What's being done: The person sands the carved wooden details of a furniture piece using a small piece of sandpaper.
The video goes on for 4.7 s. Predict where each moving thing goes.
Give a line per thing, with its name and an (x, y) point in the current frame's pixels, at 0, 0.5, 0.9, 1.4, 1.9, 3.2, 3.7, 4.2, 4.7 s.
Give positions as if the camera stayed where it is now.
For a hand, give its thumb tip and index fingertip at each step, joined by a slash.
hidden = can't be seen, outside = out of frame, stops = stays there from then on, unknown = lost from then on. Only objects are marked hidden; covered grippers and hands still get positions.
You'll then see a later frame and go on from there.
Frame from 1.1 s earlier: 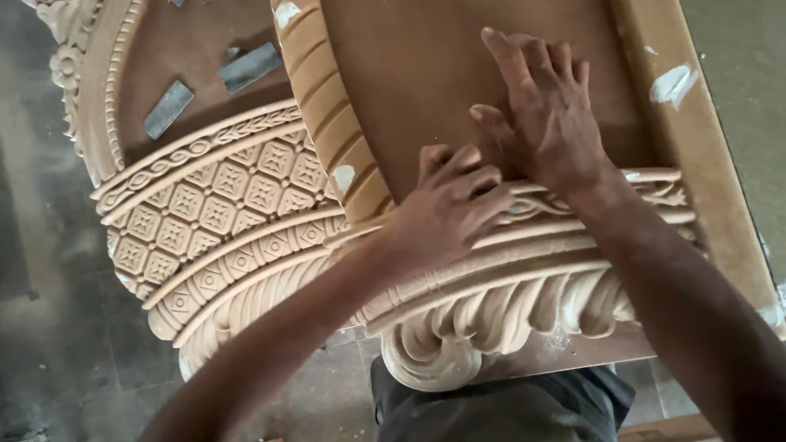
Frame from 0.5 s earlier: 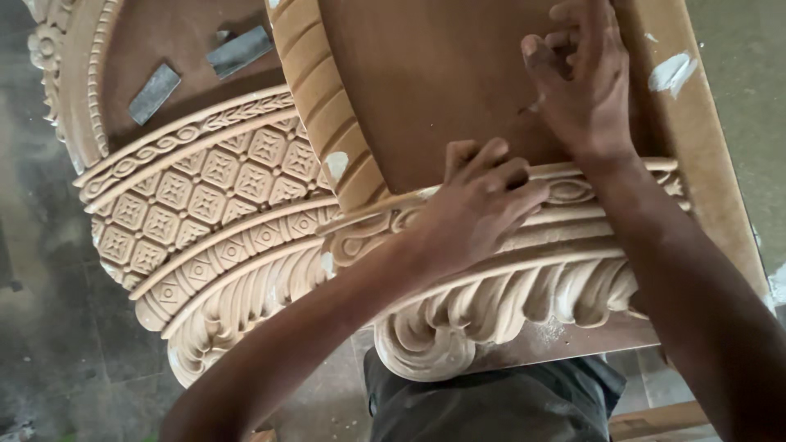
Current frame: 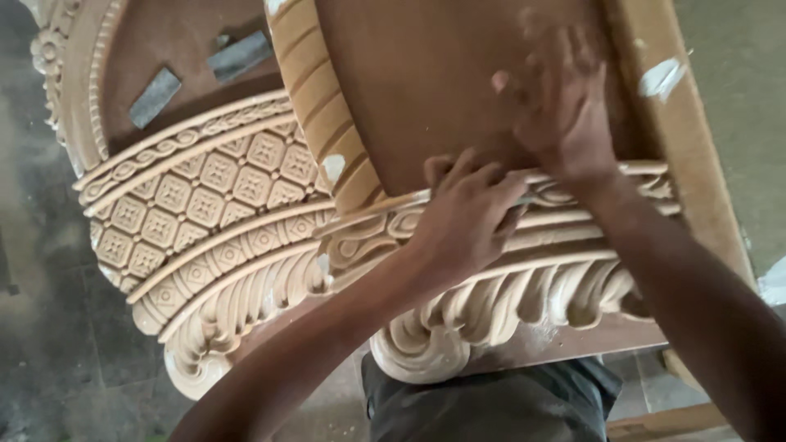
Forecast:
small dark gray piece of sandpaper: (521, 204) (506, 207) hidden hidden hidden (587, 224) (556, 211) (401, 206) (519, 212)
left hand: (520, 211)/(532, 187) (512, 224)/(509, 202) (523, 210)/(538, 205) (514, 202)/(530, 200) (510, 204)/(529, 201) (593, 214)/(598, 200) (547, 211)/(564, 198) (412, 205)/(410, 201) (530, 229)/(526, 172)
right hand: (498, 78)/(519, 29) (500, 73)/(540, 24) (518, 67)/(515, 46) (562, 33)/(586, 14) (570, 37)/(592, 13) (652, 36)/(678, 6) (641, 30)/outside (637, 46)/outside (629, 38)/outside

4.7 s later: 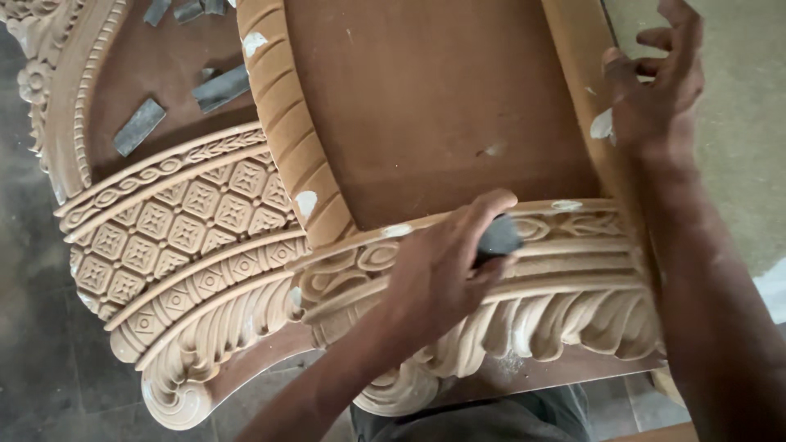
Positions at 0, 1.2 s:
small dark gray piece of sandpaper: (497, 237) (558, 251)
left hand: (508, 254)/(504, 199) (557, 261)/(553, 226)
right hand: (615, 62)/(663, 12) (602, 80)/(627, 31)

